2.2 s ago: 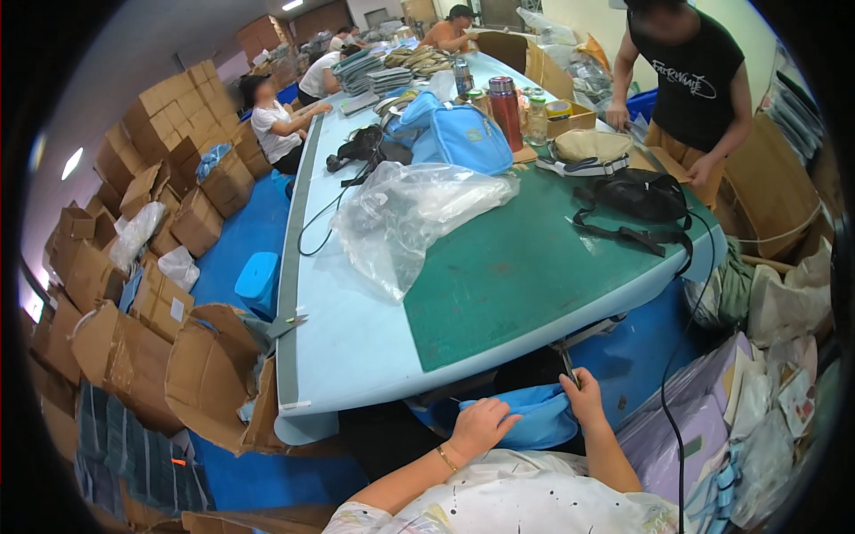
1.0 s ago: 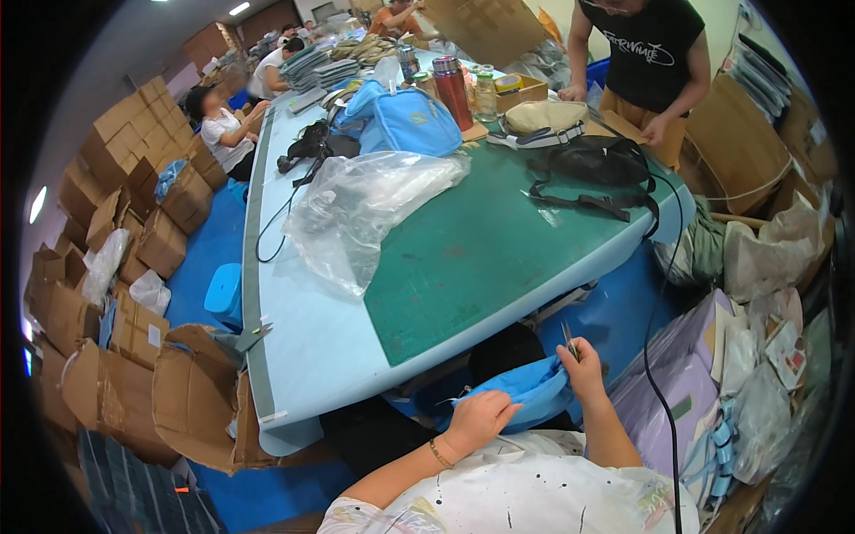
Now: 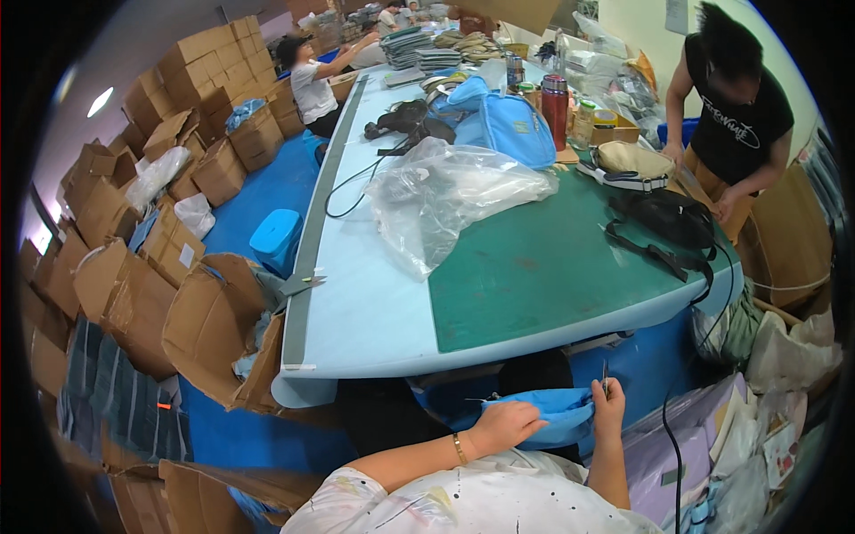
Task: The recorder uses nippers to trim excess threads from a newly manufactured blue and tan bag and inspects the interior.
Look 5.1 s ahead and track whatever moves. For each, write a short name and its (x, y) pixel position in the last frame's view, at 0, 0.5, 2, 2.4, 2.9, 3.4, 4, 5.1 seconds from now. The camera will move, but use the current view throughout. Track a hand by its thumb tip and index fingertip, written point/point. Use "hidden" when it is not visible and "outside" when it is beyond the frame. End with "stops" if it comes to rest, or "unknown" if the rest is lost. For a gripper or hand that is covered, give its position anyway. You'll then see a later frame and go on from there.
small blue and tan bag: (553, 415) (548, 416) (528, 411) (488, 390) (512, 385) (520, 391) (527, 413) (557, 419)
blue and green thread nippers: (605, 380) (603, 376) (599, 293) (561, 268) (571, 273) stops
left hand: (544, 424)/(530, 424) (537, 421)/(521, 420) (466, 395)/(467, 393) (401, 381)/(419, 378) (439, 413)/(442, 408) (496, 399)/(498, 384) (485, 403)/(491, 395) (540, 422)/(547, 389)
right hand: (593, 382)/(597, 391) (589, 380)/(592, 388) (591, 300)/(604, 285) (555, 268)/(565, 248) (563, 379)/(569, 376) (556, 395)/(561, 388) (527, 424)/(521, 399) unknown

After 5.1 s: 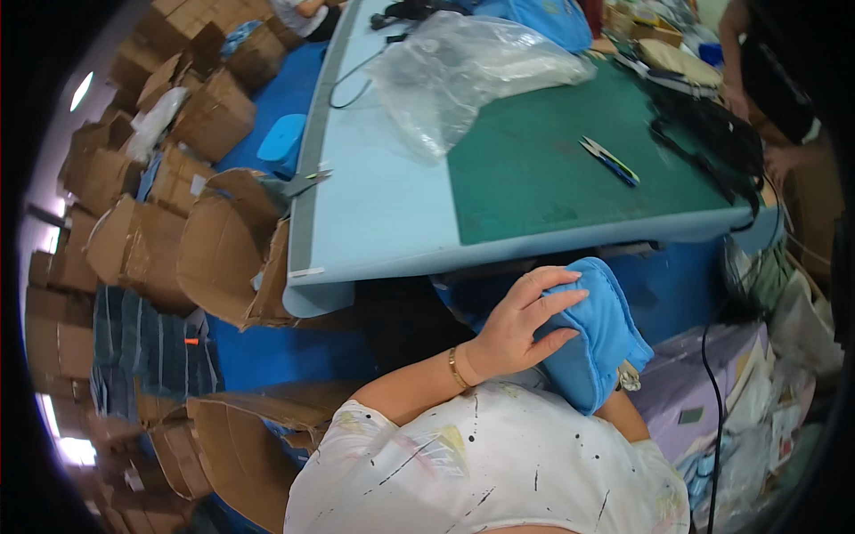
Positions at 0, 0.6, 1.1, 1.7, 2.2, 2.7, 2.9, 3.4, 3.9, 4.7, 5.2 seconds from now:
small blue and tan bag: (593, 334) (575, 322) (569, 317) (543, 314) (544, 317) (551, 308) (561, 311) (562, 320) (566, 322) (532, 306) (546, 311)
left hand: (573, 335)/(583, 295) (453, 492)/(438, 475) outside (526, 315)/(532, 276) (527, 310)/(534, 276) (528, 304)/(521, 267) (539, 318)/(535, 278) (529, 312)/(512, 288) (500, 280)/(518, 270) (475, 292)/(481, 267) (516, 297)/(508, 295)

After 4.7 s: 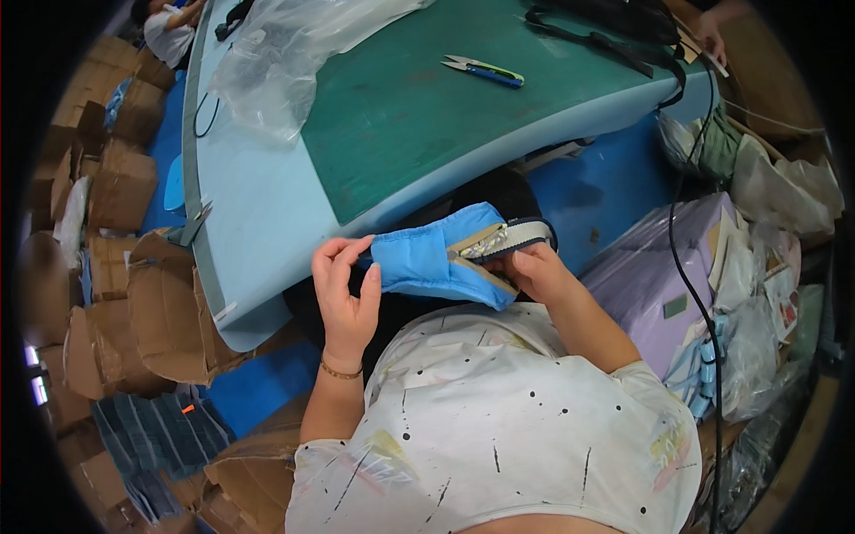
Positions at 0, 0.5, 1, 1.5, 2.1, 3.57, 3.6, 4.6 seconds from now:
small blue and tan bag: (444, 259) (463, 258) (467, 267) (472, 291) (439, 292) (381, 150) (379, 153) (351, 162)
left hand: (375, 268)/(370, 240) (425, 255)/(416, 256) (424, 266)/(412, 269) (444, 314)/(412, 318) (421, 404)/(349, 385) (368, 150)/(373, 127) (370, 149)/(376, 126) (311, 238)/(288, 246)
right hand: (511, 255)/(479, 242) (486, 256)/(471, 252) (500, 258)/(493, 257) (526, 245)/(523, 248) (515, 222)/(494, 218) (482, 201)/(486, 179) (481, 191)/(486, 168) (440, 148)/(431, 138)

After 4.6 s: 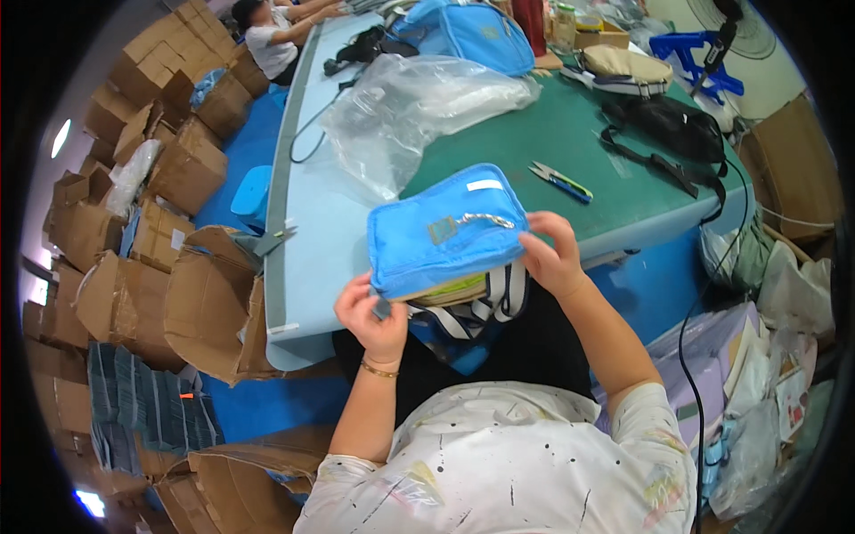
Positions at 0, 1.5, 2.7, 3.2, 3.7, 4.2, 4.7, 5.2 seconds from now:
small blue and tan bag: (448, 240) (445, 236) (454, 238) (467, 229) (447, 241) (465, 252) (458, 249) (449, 252)
left hand: (393, 293)/(375, 294) (375, 239)/(371, 220) (447, 266)/(448, 247) (457, 253)/(453, 244) (441, 241)/(452, 214) (417, 218)/(429, 201) (481, 252)/(481, 220) (474, 315)/(480, 288)
right hand: (519, 247)/(517, 238) (496, 181)/(492, 173) (520, 214)/(525, 204) (543, 196)/(549, 184) (478, 313)/(462, 295) (492, 303)/(483, 296) (512, 230)/(511, 196) (520, 228)/(525, 208)

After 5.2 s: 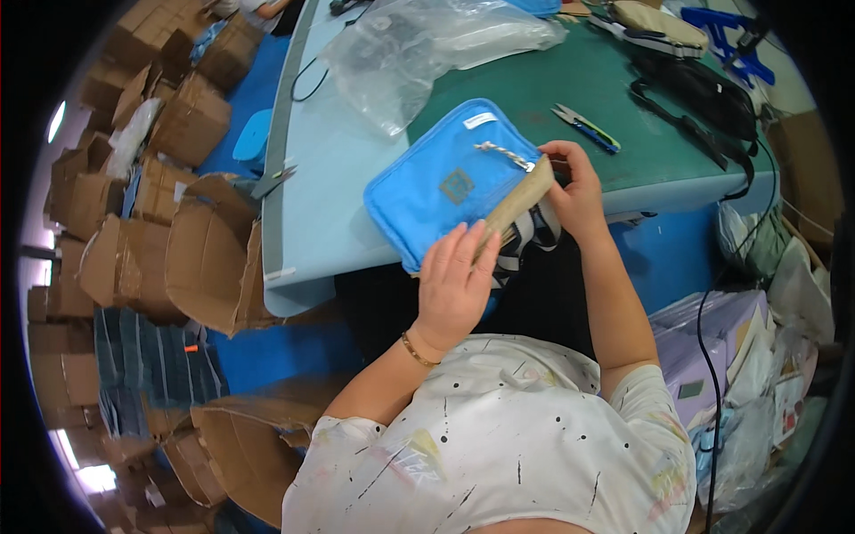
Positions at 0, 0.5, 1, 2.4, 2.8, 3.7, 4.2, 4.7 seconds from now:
small blue and tan bag: (458, 191) (463, 198) (462, 199) (443, 210) (426, 217) (419, 180) (426, 179) (451, 184)
left hand: (483, 261)/(491, 232) (461, 305)/(457, 297) (442, 283)/(429, 276) (461, 257)/(475, 242) (444, 237)/(469, 203) (356, 204)/(326, 174) (372, 223)/(328, 187) (366, 208)/(367, 188)
right hand: (538, 170)/(544, 149) (543, 172)/(548, 153) (545, 177)/(548, 160) (497, 252)/(502, 239) (487, 269)/(499, 248) (488, 276)/(506, 212) (525, 245)/(525, 201) (516, 248)/(537, 209)

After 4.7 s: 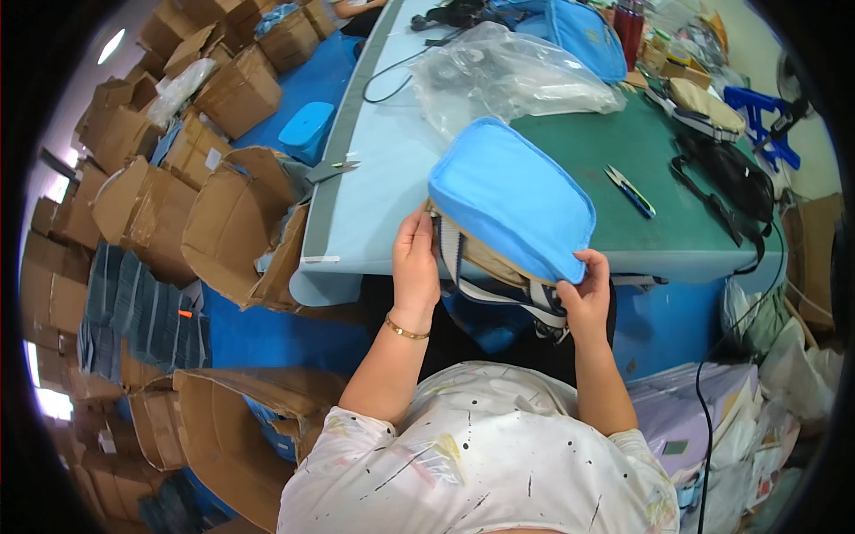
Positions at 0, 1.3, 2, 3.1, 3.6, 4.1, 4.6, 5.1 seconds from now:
small blue and tan bag: (510, 214) (504, 213) (513, 225) (533, 253) (526, 258) (540, 250) (498, 327) (536, 311)
left hand: (428, 217)/(430, 199) (436, 235)/(413, 198) (438, 244)/(426, 223) (538, 316)/(539, 287) (489, 299)/(495, 281) (478, 295)/(484, 279) (426, 234)/(439, 251) (500, 336)/(512, 297)
right hand: (554, 283)/(578, 252) (541, 288)/(566, 254) (558, 281)/(588, 259) (580, 294)/(589, 262) (602, 285)/(617, 271) (604, 272)/(613, 257) (576, 319)/(579, 304) (605, 298)/(611, 291)

